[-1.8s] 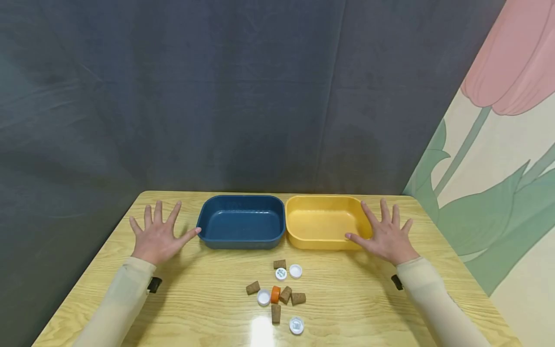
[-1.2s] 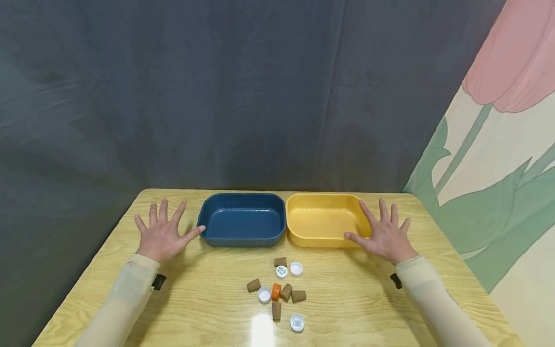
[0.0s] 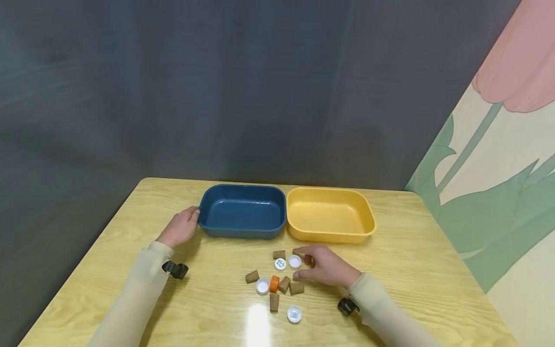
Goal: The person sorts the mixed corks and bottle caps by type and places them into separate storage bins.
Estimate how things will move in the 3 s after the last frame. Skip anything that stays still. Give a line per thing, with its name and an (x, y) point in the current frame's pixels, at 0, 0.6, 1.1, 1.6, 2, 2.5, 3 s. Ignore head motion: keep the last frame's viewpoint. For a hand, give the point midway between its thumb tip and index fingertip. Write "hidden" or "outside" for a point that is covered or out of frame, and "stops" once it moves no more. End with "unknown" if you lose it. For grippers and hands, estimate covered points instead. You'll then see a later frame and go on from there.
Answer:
plain white bottle cap: (295, 261) (295, 263) (300, 252) (313, 222) (318, 201) (316, 192) (314, 194)
right hand: (298, 265) (298, 267) (302, 257) (315, 226) (322, 206) (319, 197) (318, 197)

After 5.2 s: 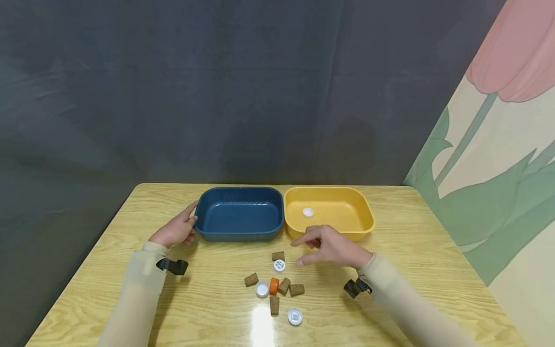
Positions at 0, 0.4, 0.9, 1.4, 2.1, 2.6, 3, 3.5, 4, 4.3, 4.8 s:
brown cork: (297, 289) (297, 289) (297, 289) (297, 289) (296, 287) (298, 275) (294, 260) (286, 240) (272, 217) (263, 205) (256, 199)
right hand: (300, 257) (298, 287) (297, 291) (298, 292) (298, 292) (301, 277) (298, 264) (288, 244) (274, 221) (266, 209) (258, 202)

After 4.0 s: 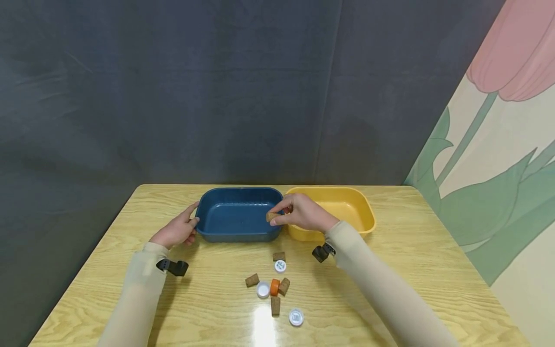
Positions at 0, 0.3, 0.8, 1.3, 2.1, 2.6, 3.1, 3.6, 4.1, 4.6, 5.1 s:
brown cork: (272, 218) (263, 206) (256, 199) (252, 198) (248, 202) (249, 203) (247, 206) (251, 215) stops
right hand: (275, 221) (266, 209) (258, 203) (255, 200) (250, 204) (251, 207) (250, 208) (250, 207) (257, 227) (283, 268) (285, 273)

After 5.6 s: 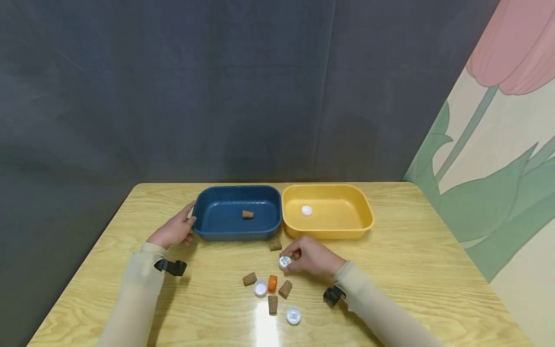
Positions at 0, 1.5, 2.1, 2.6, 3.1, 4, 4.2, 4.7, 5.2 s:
white bottle cap with printed code: (285, 261) (313, 202) (311, 187) (311, 189) (312, 194) (311, 202) stops
right hand: (288, 267) (316, 207) (315, 192) (315, 192) (315, 196) (315, 196) (314, 196) (299, 214) (290, 270)

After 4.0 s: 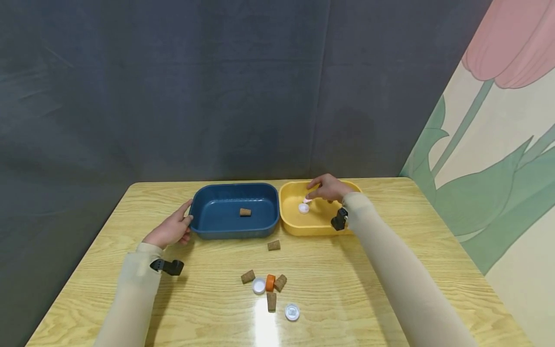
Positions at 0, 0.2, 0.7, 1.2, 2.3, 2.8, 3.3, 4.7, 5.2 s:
brown cork: (280, 282) (280, 282) (280, 282) (280, 282) (280, 283) (283, 280) (280, 263) (256, 208) (255, 200)
right hand: (312, 193) (311, 193) (296, 212) (288, 267) (287, 284) (291, 282) (288, 266) (264, 212) (261, 205)

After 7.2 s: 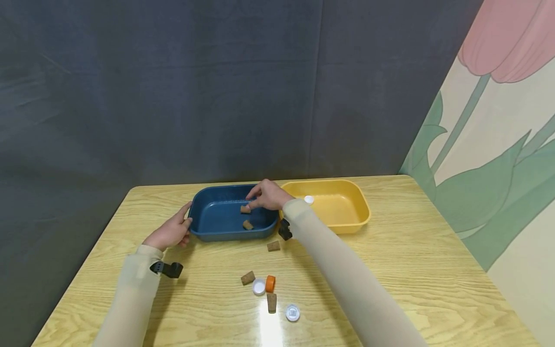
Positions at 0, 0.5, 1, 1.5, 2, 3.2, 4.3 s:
orange bottle cap: (271, 283) (271, 283) (271, 283) (270, 281) (267, 277) (267, 276) (283, 229)
right hand: (252, 205) (251, 215) (268, 266) (276, 282) (275, 282) (271, 278) (288, 234)

